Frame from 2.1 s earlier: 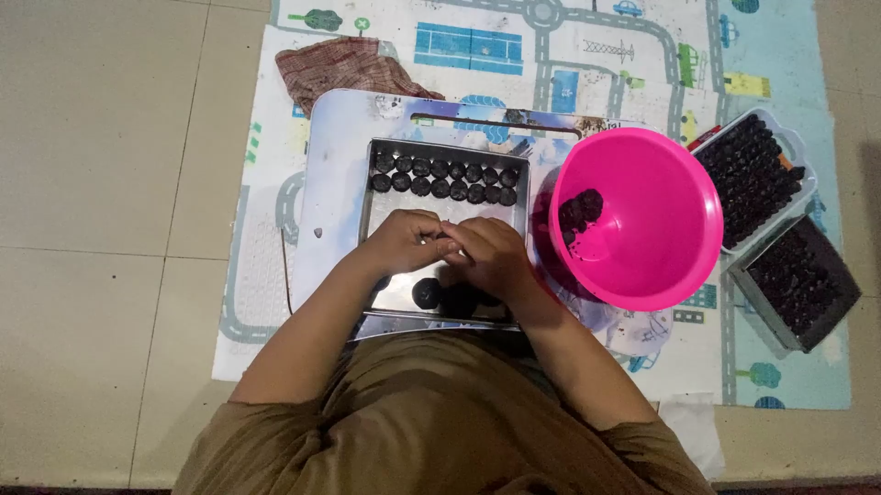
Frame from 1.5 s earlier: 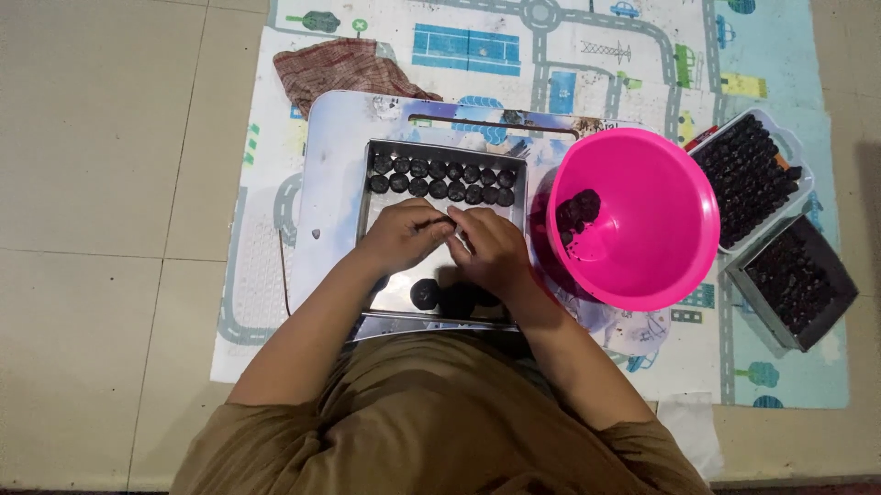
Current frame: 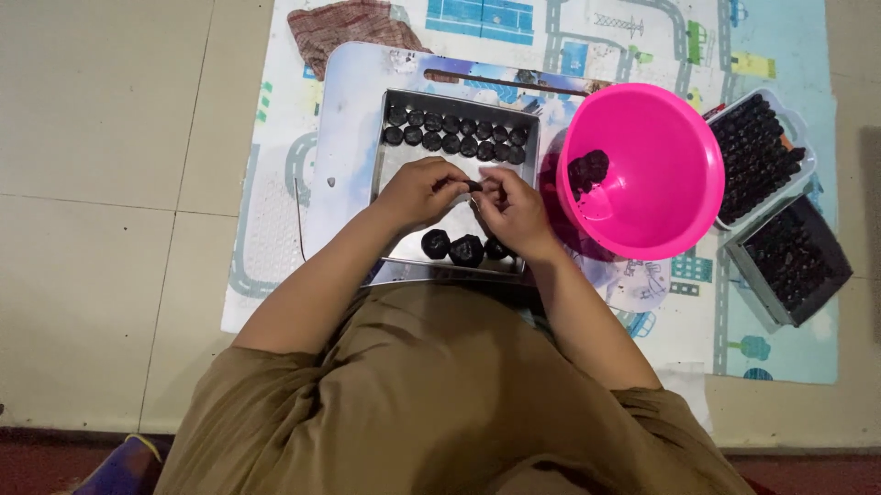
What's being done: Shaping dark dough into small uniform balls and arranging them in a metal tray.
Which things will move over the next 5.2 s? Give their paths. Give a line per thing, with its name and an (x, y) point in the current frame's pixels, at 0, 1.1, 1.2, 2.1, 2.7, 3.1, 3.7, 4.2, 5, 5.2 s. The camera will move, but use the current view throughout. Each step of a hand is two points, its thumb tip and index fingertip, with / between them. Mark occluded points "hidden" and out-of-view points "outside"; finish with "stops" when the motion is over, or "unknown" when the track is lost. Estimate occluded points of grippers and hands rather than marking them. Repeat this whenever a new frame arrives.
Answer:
small dark dough ball: (472, 186) (472, 185) (471, 185) (468, 184) (426, 170) (398, 160) (402, 159) (403, 151) (393, 158) (393, 154)
left hand: (460, 187)/(463, 181) (462, 191)/(465, 183) (463, 191)/(464, 186) (461, 195)/(468, 168) (405, 167)/(403, 159) (393, 162)/(386, 149) (398, 169)/(402, 145) (400, 166)/(407, 126) (404, 172)/(400, 126) (406, 172)/(399, 120)
right hand: (476, 196)/(480, 174) (479, 194)/(478, 184) (479, 193)/(477, 185) (480, 196)/(477, 178) (472, 198)/(478, 169) (472, 206)/(475, 177) (482, 214)/(483, 199) (606, 239)/(614, 212) (584, 263)/(591, 209) (592, 257)/(598, 204)

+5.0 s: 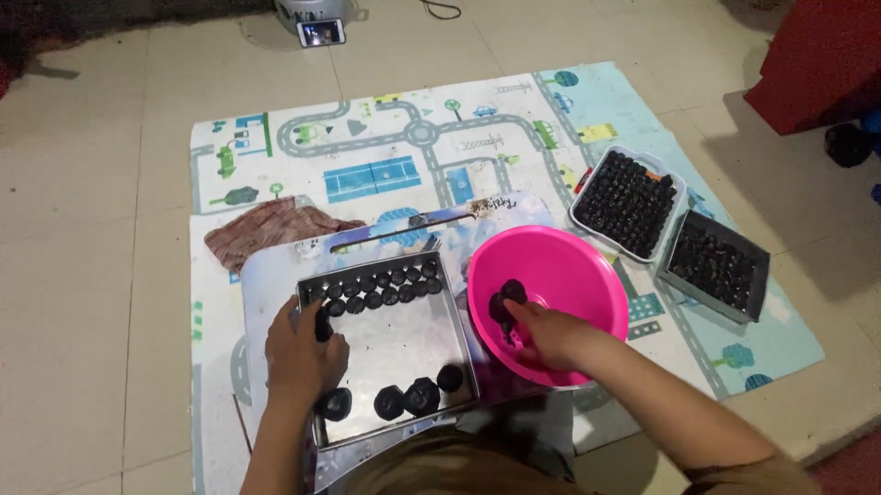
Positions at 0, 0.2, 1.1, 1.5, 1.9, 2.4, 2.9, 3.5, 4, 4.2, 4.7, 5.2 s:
pink plastic bowl: (548, 305) (548, 305) (548, 305) (548, 305) (548, 305) (548, 305) (548, 305) (548, 305) (548, 305) (545, 317) (545, 321) (551, 324)
left hand: (336, 340)/(320, 302) (337, 340)/(316, 300) (338, 339)/(314, 302) (337, 338)/(312, 303) (337, 337)/(312, 303) (336, 336)/(311, 302) (334, 336)/(310, 300) (402, 364)/(393, 335) (401, 374)/(404, 359) (356, 356)/(359, 360) (365, 362)/(368, 351) (370, 373)/(376, 359)
right hand: (523, 355)/(510, 303) (528, 346)/(513, 298) (512, 328)/(524, 324) (522, 322)/(529, 320) (529, 331)/(533, 318) (523, 332)/(521, 326) (527, 344)/(518, 341) (484, 394)/(490, 362) (455, 383)/(456, 356) (505, 350)/(516, 329) (496, 367)/(498, 340) (501, 364)/(508, 331)

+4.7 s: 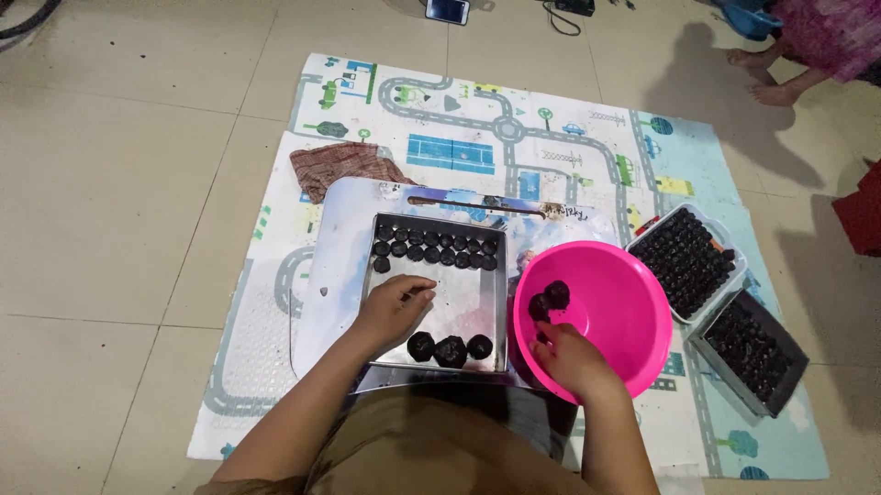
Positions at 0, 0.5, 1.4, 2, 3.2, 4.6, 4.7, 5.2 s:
pink plastic bowl: (592, 320) (595, 327) (592, 328) (590, 318) (611, 292) stops
left hand: (431, 295)/(434, 289) (430, 307)/(439, 298) (438, 301)/(439, 289) (442, 303)/(442, 294) (438, 294)/(447, 286) (447, 314)/(450, 305) stops
right hand: (536, 345)/(540, 326) (539, 346)/(550, 323) (541, 345)/(568, 323) (549, 338)/(564, 338) (557, 312)/(562, 291) (562, 301)/(558, 324) (563, 302)/(553, 320) (569, 304)/(557, 312)

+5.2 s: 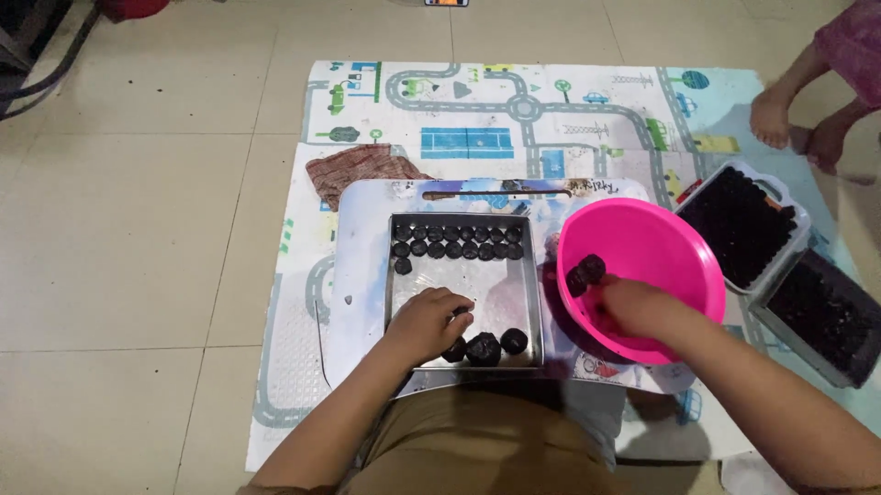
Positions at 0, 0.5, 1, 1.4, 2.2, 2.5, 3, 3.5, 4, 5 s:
left hand: (467, 317)/(468, 308) (447, 277)/(460, 273) (455, 270)/(467, 256) (457, 270)/(464, 259) (462, 277)/(466, 272) (465, 275)/(469, 264) (470, 278)/(471, 265) (467, 281)/(465, 294) (468, 275)/(468, 285) (457, 269)/(453, 256)
right hand: (598, 299)/(585, 307) (463, 316)/(455, 299) (467, 282)/(467, 267) (469, 284)/(465, 268) (463, 291)/(466, 259) (467, 278)/(465, 256) (468, 279)/(469, 259) (466, 284)/(464, 264) (465, 281)/(463, 260) (477, 268)/(472, 257)

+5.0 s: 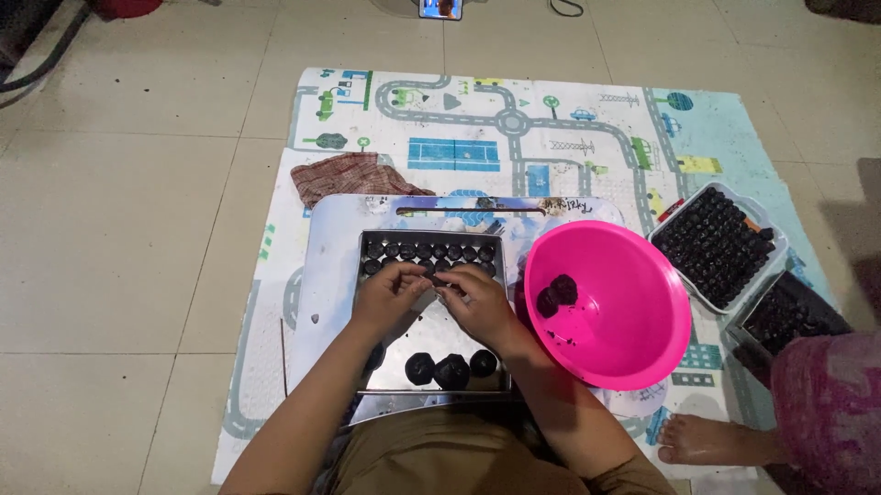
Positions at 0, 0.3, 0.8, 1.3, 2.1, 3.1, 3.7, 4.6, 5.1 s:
left hand: (423, 286)/(421, 272) (432, 296)/(435, 279) (430, 299)/(430, 266) (434, 298)/(436, 294) (437, 308)/(431, 316) (438, 304)/(431, 318) (437, 303)/(428, 317) (440, 303)/(431, 314) (436, 303)/(429, 309)
right hand: (442, 287)/(437, 275) (432, 304)/(440, 284) (431, 297)/(429, 283) (426, 311)/(419, 280) (435, 308)/(427, 285) (428, 313)/(425, 283) (433, 310)/(422, 286) (436, 313)/(425, 285) (438, 310)/(430, 288)

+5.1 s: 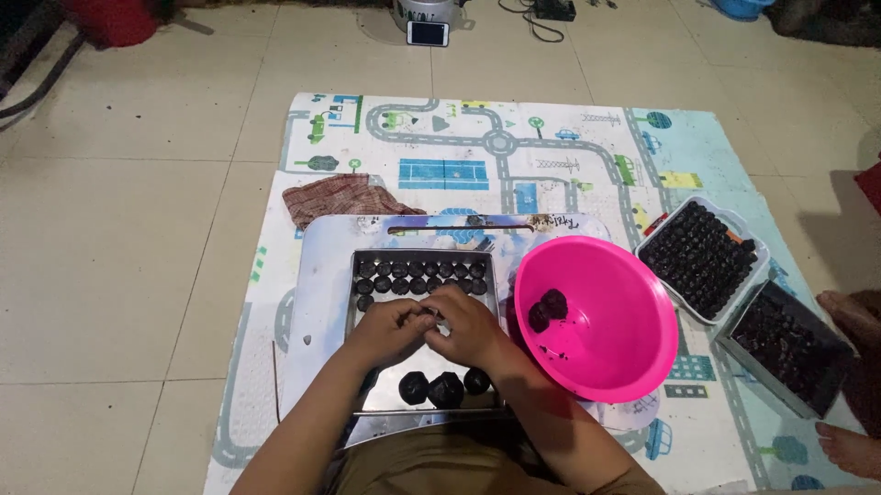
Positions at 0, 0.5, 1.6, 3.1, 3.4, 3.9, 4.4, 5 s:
left hand: (428, 321)/(421, 327) (428, 321)/(423, 327) (430, 324)/(429, 327) (426, 314)/(429, 304) (427, 315)/(426, 308) (425, 315)/(426, 308) (422, 312)/(423, 292) (424, 322)/(425, 311)
right hand: (430, 327)/(421, 306) (427, 328)/(416, 306) (429, 322)/(424, 305) (431, 321)/(419, 290) (431, 320)/(421, 290) (431, 319)/(421, 291) (430, 309)/(430, 295) (436, 321)/(434, 312)

